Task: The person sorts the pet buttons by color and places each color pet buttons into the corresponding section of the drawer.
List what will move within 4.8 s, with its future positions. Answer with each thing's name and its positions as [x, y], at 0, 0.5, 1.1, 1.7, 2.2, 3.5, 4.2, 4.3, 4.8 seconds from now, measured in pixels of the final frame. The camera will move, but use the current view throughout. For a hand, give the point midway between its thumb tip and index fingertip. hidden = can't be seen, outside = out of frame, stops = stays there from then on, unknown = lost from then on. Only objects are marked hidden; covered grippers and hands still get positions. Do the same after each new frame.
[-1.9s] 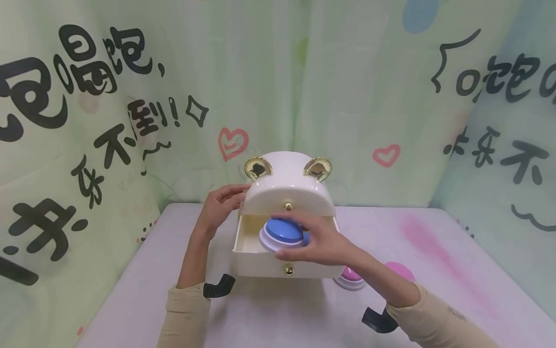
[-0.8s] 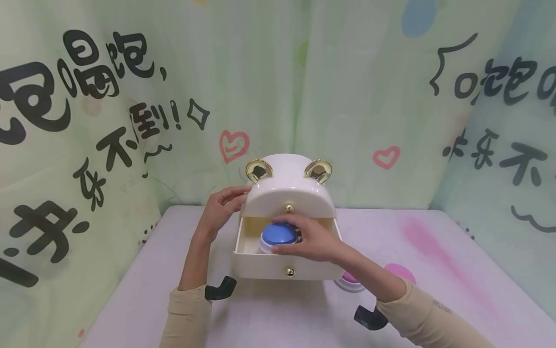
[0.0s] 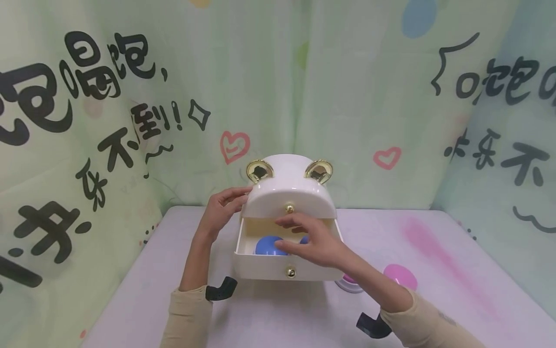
white middle drawer with gold knob: [289, 266] [289, 266] [289, 266] [289, 266] [290, 266] [290, 253] [289, 233] stops
right hand: [284, 233] [290, 238] [299, 253] [301, 270] [300, 269] [295, 260] [294, 237] stops

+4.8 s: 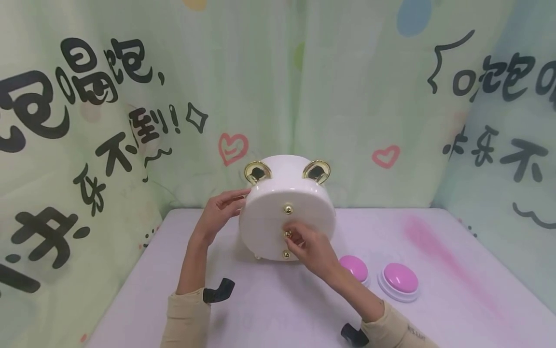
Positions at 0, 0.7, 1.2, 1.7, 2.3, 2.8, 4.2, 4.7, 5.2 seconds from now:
white bottom drawer with gold knob: [285, 252] [285, 252] [285, 252] [286, 252] [287, 255] [287, 263] [288, 282] stops
right hand: [292, 234] [293, 243] [294, 252] [291, 255] [292, 259] [293, 270] [294, 299] [300, 282] [329, 256]

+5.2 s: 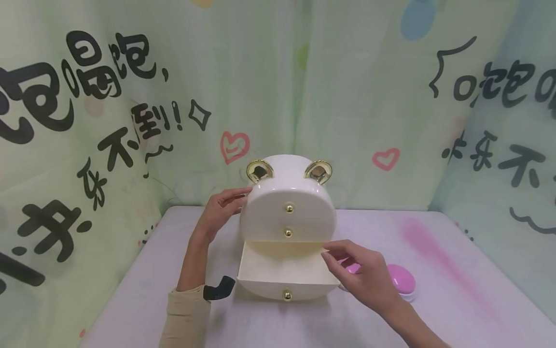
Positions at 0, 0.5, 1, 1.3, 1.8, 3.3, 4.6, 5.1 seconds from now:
pink pet button: [351, 271] [351, 271] [351, 271] [351, 271] [351, 271] [354, 260] [324, 264] [309, 268]
right hand: [330, 255] [343, 258] [348, 260] [348, 261] [347, 266] [356, 253] [324, 261] [310, 263]

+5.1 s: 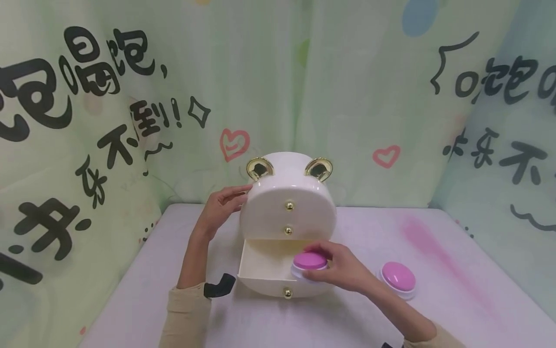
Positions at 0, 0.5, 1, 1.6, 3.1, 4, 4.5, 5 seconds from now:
pink pet button: [309, 266] [289, 254] stops
right hand: [311, 261] [309, 252] [312, 255] [326, 253] [373, 259] [382, 269] stops

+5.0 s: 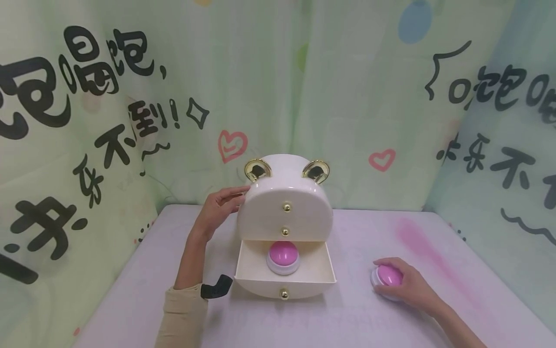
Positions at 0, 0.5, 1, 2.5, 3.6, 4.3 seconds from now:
pink pet button: [387, 277] [384, 272] [378, 270] [337, 265] [307, 259] [281, 266]
right hand: [379, 271] [376, 267] [367, 265] [328, 265] [302, 263] [302, 263]

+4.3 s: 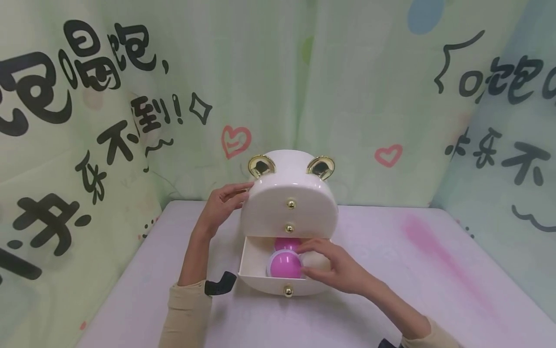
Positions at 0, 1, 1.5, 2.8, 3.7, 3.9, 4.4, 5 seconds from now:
white bottom drawer with gold knob: [288, 279] [288, 279] [289, 279] [289, 268] [287, 255] [288, 254] [288, 249] [287, 247]
right hand: [306, 261] [303, 297] [298, 308] [297, 285] [294, 268] [295, 265] [294, 258] [293, 254]

